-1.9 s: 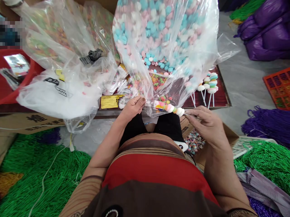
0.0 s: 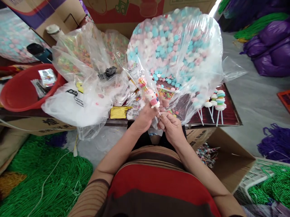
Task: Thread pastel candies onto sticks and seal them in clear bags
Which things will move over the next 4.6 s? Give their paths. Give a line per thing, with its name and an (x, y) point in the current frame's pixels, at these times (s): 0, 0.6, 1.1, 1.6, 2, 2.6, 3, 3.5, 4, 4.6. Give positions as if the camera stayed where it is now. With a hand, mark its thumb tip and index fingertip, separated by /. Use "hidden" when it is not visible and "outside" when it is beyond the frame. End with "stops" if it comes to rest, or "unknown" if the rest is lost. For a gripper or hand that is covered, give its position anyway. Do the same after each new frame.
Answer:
pink and white candy skewer: (150, 95) (146, 104) (147, 105) (147, 106) (146, 106) (146, 98) (149, 96) (148, 97) (152, 98) (171, 115)
clear printed candy bag: (146, 88) (143, 98) (142, 101) (143, 102) (142, 103) (145, 96) (149, 95) (147, 97) (152, 97) (171, 115)
left hand: (157, 104)/(160, 103) (149, 94)/(151, 102) (129, 85)/(139, 91) (130, 85)/(143, 93) (142, 91)/(146, 99) (154, 100)/(159, 106) (161, 111)/(155, 117) (144, 100)/(151, 101) (164, 111)/(165, 112) (175, 127)/(166, 131)
right hand: (161, 114)/(156, 117) (153, 120)/(147, 113) (160, 115)/(158, 114) (159, 118)/(155, 120) (156, 120)/(155, 122) (155, 119)/(154, 123) (162, 117)/(161, 121) (159, 119)/(158, 123) (155, 123)/(153, 126) (172, 105)/(175, 90)

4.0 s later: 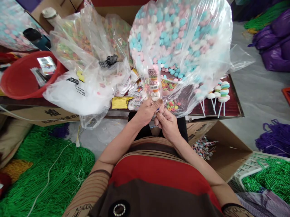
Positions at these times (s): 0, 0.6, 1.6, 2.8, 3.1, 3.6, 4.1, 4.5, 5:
pink and white candy skewer: (155, 86) (174, 103) (171, 101) (169, 100) (169, 99) (161, 87) (160, 87) (161, 90) (160, 92)
clear printed candy bag: (155, 85) (174, 103) (171, 101) (169, 100) (169, 99) (161, 87) (160, 87) (161, 90) (160, 92)
left hand: (167, 98)/(168, 101) (177, 115)/(168, 120) (167, 109)/(165, 113) (163, 107)/(163, 112) (164, 109)/(164, 112) (163, 102)/(163, 105) (162, 99)/(165, 103) (163, 100)/(161, 109) (153, 101)/(153, 105)
right hand: (157, 112)/(155, 115) (176, 93)/(179, 78) (182, 91)/(179, 80) (175, 91)/(172, 82) (175, 90)/(173, 82) (162, 101)/(162, 101) (161, 104)/(155, 103) (171, 98)/(168, 92) (152, 93)/(152, 87)

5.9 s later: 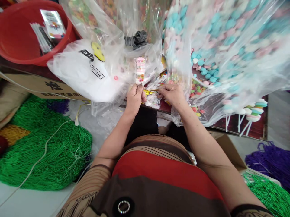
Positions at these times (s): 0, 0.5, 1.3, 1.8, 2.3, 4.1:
pink and white candy skewer: (140, 71) (140, 71) (143, 71) (166, 75) (169, 77) (192, 102)
clear printed candy bag: (140, 71) (140, 71) (143, 71) (166, 75) (169, 77) (192, 102)
gold twist tie: (154, 90) (158, 89) (162, 78) (159, 89) (165, 93) (204, 92)
left hand: (142, 81)/(143, 90) (143, 81)/(142, 89) (143, 82)/(144, 89) (160, 91)/(157, 96) (166, 87)/(162, 98) (203, 110)/(193, 122)
right hand: (159, 90)/(157, 94) (167, 89)/(162, 91) (165, 81)/(163, 84) (164, 90)/(164, 93) (169, 94)/(166, 96) (200, 93)/(196, 100)

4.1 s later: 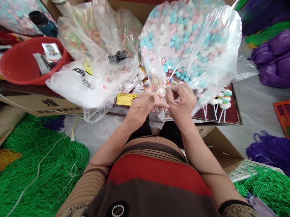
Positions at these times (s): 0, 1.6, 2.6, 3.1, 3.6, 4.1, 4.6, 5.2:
pink and white candy skewer: (160, 95) (215, 156) hidden hidden hidden hidden hidden hidden
clear printed candy bag: (160, 95) (215, 156) hidden hidden hidden hidden hidden hidden
clear printed candy bag: hidden hidden (143, 90) (177, 99) (177, 105) (177, 105) (177, 101) (166, 100)
blue-striped pastel candy skewer: (226, 99) (226, 99) (226, 99) (226, 99) (226, 99) (226, 99) (228, 98) (220, 103)
left hand: (156, 94)/(164, 110) (166, 112)/(173, 111) (141, 83)/(142, 83) (170, 102)/(168, 103) (175, 103)/(163, 108) (177, 104)/(168, 110) (174, 96)/(162, 104) (164, 93)/(158, 106)
right hand: (169, 89)/(167, 94) (224, 136)/(224, 141) (184, 116)/(180, 116) (186, 95)/(183, 95) (186, 101)/(183, 109) (191, 101)/(187, 117) (222, 106)/(223, 107) (233, 114)/(230, 115)

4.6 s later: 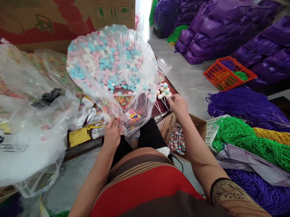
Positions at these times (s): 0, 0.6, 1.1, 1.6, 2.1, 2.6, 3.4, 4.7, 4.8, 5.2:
clear printed candy bag: (126, 117) (117, 120) (120, 124) (123, 125) (123, 126) (124, 127) (128, 127) (127, 127) (128, 127) (112, 128)
blue-striped pastel candy skewer: (167, 92) (157, 101) (145, 118) (147, 120) (150, 120) (148, 121) (133, 108) (131, 116) (129, 116) (149, 114)
left hand: (118, 117)/(118, 125) (108, 117)/(114, 129) (110, 124)/(116, 131) (113, 124)/(117, 130) (111, 123)/(117, 128) (113, 124)/(119, 129) (119, 123)/(119, 130) (120, 121)/(118, 131) (120, 121)/(117, 131) (104, 122)/(109, 129)
right hand: (167, 99)/(169, 99) (168, 107)/(168, 107) (157, 118)/(157, 119) (158, 118)/(160, 118) (158, 121)/(159, 120) (159, 120)/(161, 121) (145, 120)/(146, 117) (137, 126)/(138, 126) (136, 125)/(137, 125) (155, 122)/(155, 121)

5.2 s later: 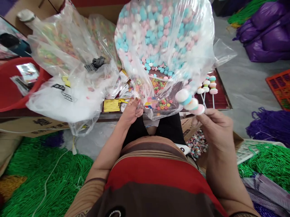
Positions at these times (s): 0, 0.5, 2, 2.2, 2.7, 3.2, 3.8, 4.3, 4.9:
clear printed candy bag: (143, 105) (149, 106) (153, 110) (151, 109) (150, 107) (148, 97) (148, 95) (152, 92) (152, 92)
blue-striped pastel candy skewer: (190, 103) (176, 109) (170, 112) (166, 111) (163, 110) (162, 103) (155, 100) (153, 94) (152, 91)
left hand: (140, 97)/(138, 106) (143, 99)/(141, 106) (148, 102)/(143, 110) (147, 101)/(143, 110) (149, 99)/(145, 109) (152, 103)/(154, 106) (155, 93)/(158, 96) (163, 102)/(164, 107) (169, 110)/(157, 118)
right hand: (195, 114)/(195, 113) (193, 116)/(190, 115) (188, 115)/(186, 117) (184, 117)/(183, 115) (182, 117)/(180, 117) (177, 113)/(176, 113) (166, 113)/(162, 115) (164, 111)/(158, 112) (165, 114)/(160, 106)

